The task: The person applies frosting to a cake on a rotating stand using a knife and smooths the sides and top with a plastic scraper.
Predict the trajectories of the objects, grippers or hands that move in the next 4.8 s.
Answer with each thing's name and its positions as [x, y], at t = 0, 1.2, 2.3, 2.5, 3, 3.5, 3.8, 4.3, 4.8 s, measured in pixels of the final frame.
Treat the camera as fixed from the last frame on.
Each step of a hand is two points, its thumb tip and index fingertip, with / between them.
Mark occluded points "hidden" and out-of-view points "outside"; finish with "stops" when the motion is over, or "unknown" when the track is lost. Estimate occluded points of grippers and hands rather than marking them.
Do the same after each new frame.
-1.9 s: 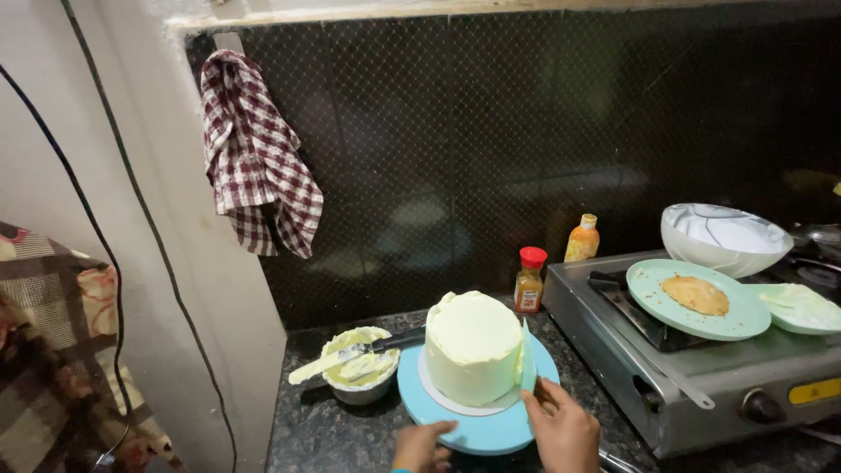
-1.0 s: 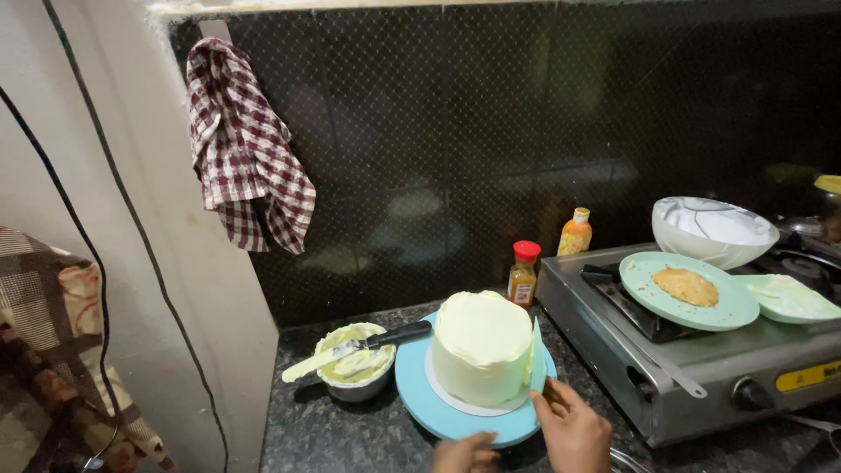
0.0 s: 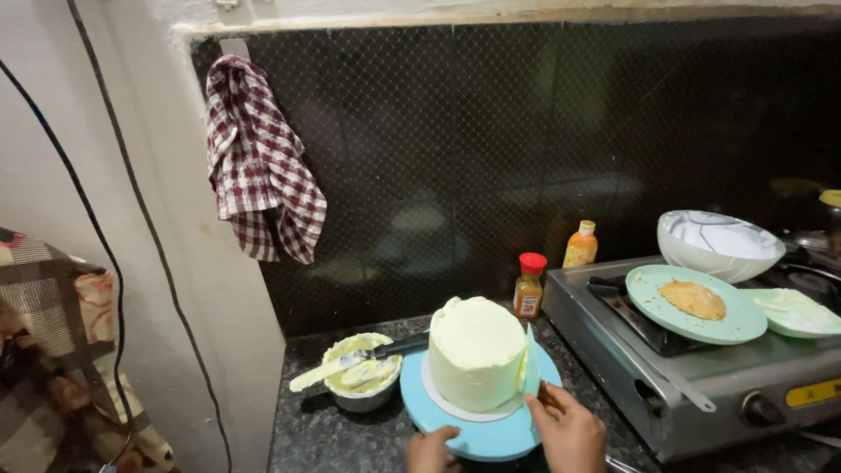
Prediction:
left hand: [461, 464]/[466, 435] [459, 430]/[453, 435] [472, 435]/[468, 436] [489, 440]/[484, 443] [509, 451]/[509, 450] [467, 429]/[464, 441] [517, 450]/[519, 446] [466, 428]/[460, 437] [462, 424]/[455, 429]

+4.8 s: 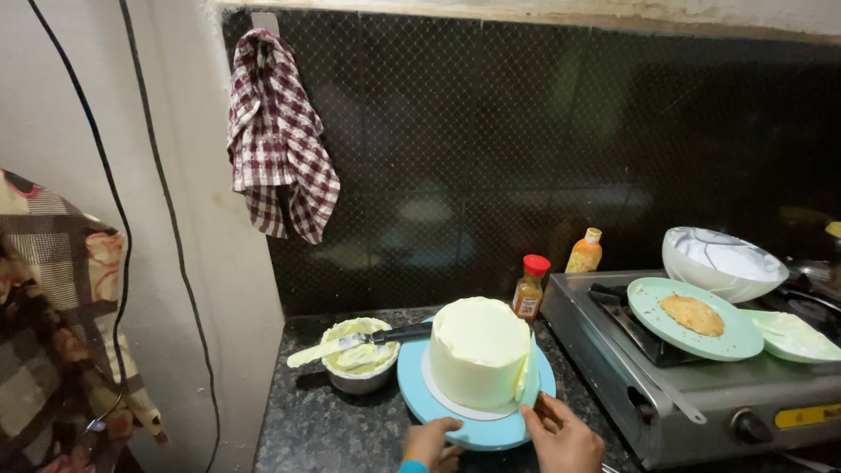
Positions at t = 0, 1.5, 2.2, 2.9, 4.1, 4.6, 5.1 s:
left hand: [454, 422]/[446, 426] [479, 436]/[467, 429] [487, 441]/[479, 437] [473, 431]/[466, 435] [468, 432]/[460, 428] [485, 442]/[482, 437] [480, 430]/[469, 429]

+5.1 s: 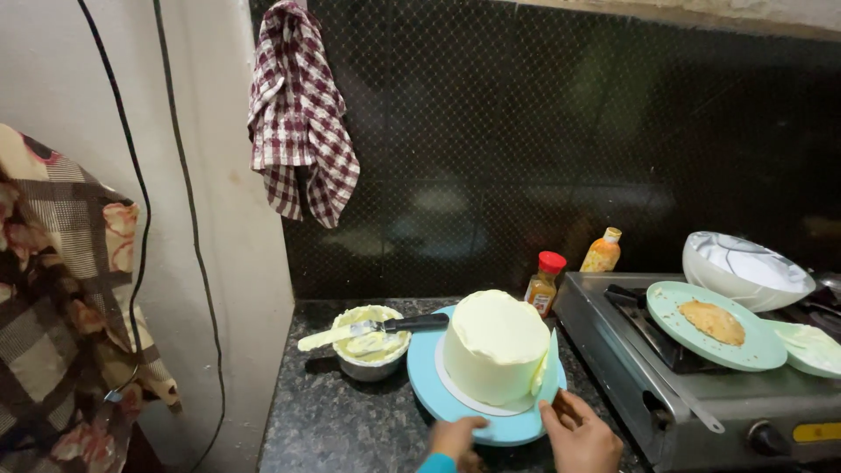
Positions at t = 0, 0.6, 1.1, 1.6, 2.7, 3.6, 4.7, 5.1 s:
light blue plastic scraper: [549, 369] [594, 382] [596, 317] [461, 327] [301, 325] [379, 291] [384, 309] [375, 296]
black-handled icing knife: [372, 327] [372, 327] [372, 327] [372, 327] [367, 340] [372, 267] [448, 264] [445, 259]
blue cake turntable: [488, 426] [486, 423] [493, 432] [395, 365] stops
left hand: [490, 422]/[477, 420] [470, 411]/[453, 419] [461, 388]/[446, 399] [440, 302]/[435, 304] [294, 353]/[281, 348] [344, 300]/[365, 296] [344, 292]/[369, 291] [333, 295]/[354, 298]
right hand: [544, 407]/[559, 395] [597, 407]/[617, 399] [616, 344]/[634, 337] [472, 295]/[458, 286] [396, 338]/[381, 331] [440, 304]/[397, 276] [488, 269]/[459, 254] [475, 277]/[445, 259]

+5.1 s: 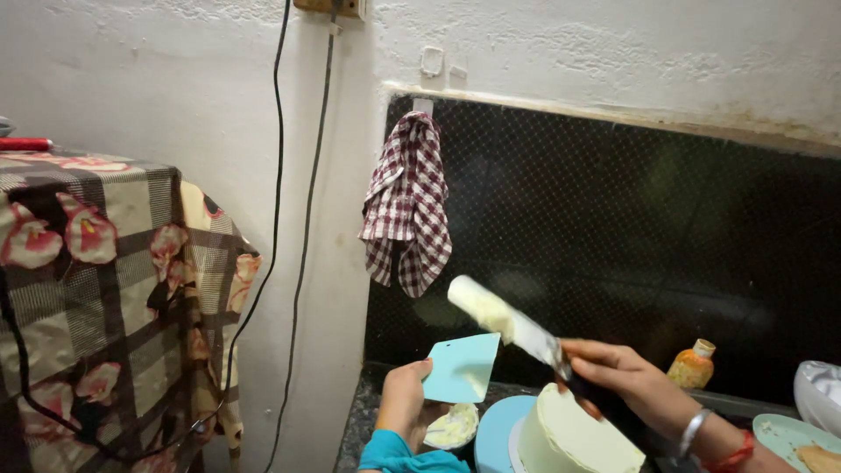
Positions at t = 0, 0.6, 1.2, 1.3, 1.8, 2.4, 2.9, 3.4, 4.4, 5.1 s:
light blue plastic scraper: [461, 368] [434, 352] [428, 338] [437, 358] [433, 368] [370, 382] [376, 381] [422, 400] [468, 447] [470, 448]
black-handled icing knife: [545, 347] [558, 358] [581, 379] [589, 350] [525, 371] [461, 411] [452, 455] [577, 400] [624, 430] [626, 418]
blue cake turntable: [499, 440] [499, 440] [499, 440] [499, 440] [499, 440] [499, 440] [499, 440] [499, 440] [499, 440] outside
left hand: [425, 359]/[440, 365] [402, 354]/[418, 355] [398, 344]/[412, 341] [401, 346]/[422, 345] [408, 347]/[420, 361] [342, 393]/[352, 393] [348, 390]/[360, 392] [406, 418]/[416, 423] [453, 450]/[460, 465] [447, 462]/[457, 469]
right hand: [573, 370]/[542, 346] [599, 402]/[569, 366] [608, 388]/[593, 382] [621, 364]/[606, 361] [556, 377]/[536, 362] [476, 445]/[470, 419] outside/[459, 470] [608, 447]/[589, 419] [657, 469]/[639, 454] [660, 451]/[647, 436]

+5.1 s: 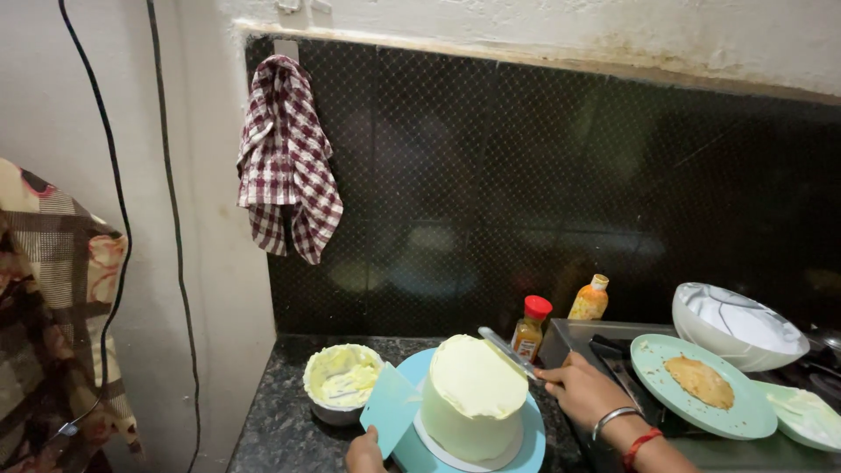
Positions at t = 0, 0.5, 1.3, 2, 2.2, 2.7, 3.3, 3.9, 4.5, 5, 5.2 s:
light blue plastic scraper: [390, 407] [376, 400] [376, 393] [370, 390] [384, 398] [378, 400] [365, 389] [368, 398] [362, 397] [371, 400] [373, 406]
black-handled icing knife: [516, 359] [497, 378] [482, 388] [481, 390] [499, 352] [498, 345] [483, 383] [491, 363] [490, 358] [502, 354] [483, 393]
blue cake turntable: [427, 453] [418, 451] [413, 450] [411, 443] [412, 448] [406, 443] [404, 438] [403, 436] [401, 441] [414, 449] [425, 454]
left hand: [367, 425]/[378, 429] [353, 423]/[364, 424] [353, 418]/[364, 418] [349, 414]/[359, 413] [356, 421]/[368, 422] [351, 421]/[363, 421] [344, 412]/[357, 411] [340, 420]/[357, 417] [338, 419]/[350, 417] [346, 425]/[357, 423] [348, 428]/[360, 425]
right hand: [546, 384]/[537, 372] [538, 404]/[518, 390] [532, 409]/[510, 396] [531, 408]/[507, 395] [536, 385]/[524, 371] [538, 375]/[525, 365] [530, 400]/[511, 390] [531, 388]/[515, 377] [528, 383]/[511, 371] [537, 378]/[524, 366] [531, 409]/[505, 395]

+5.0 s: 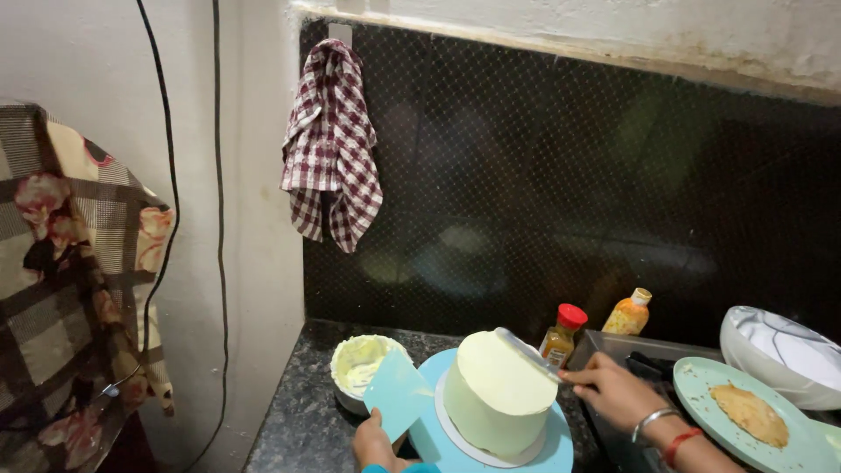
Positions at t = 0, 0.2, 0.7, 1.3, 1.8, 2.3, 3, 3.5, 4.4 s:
light blue plastic scraper: [397, 393] [398, 398] [398, 398] [405, 384] [393, 374] [333, 358] [318, 370] [301, 342] [331, 342]
black-handled icing knife: [537, 361] [515, 401] [514, 393] [450, 384] [499, 362] [472, 373] [429, 386] [433, 329] [389, 348]
blue cake turntable: [447, 452] [455, 457] [485, 468] [435, 416] stops
left hand: [372, 415]/[382, 414] [372, 418]/[384, 416] [374, 420]/[385, 421] [376, 389]/[388, 392] [359, 359]/[367, 377] [304, 368]/[316, 378] [299, 394]/[298, 379] [300, 371]/[303, 370] [325, 356]/[344, 355]
right hand: [573, 391]/[560, 377] [567, 423]/[538, 405] [567, 419]/[545, 403] [499, 432]/[467, 399] [552, 377]/[525, 355] [496, 388]/[485, 371] [481, 410]/[450, 402] [457, 328]/[442, 322] [410, 333]/[406, 333]

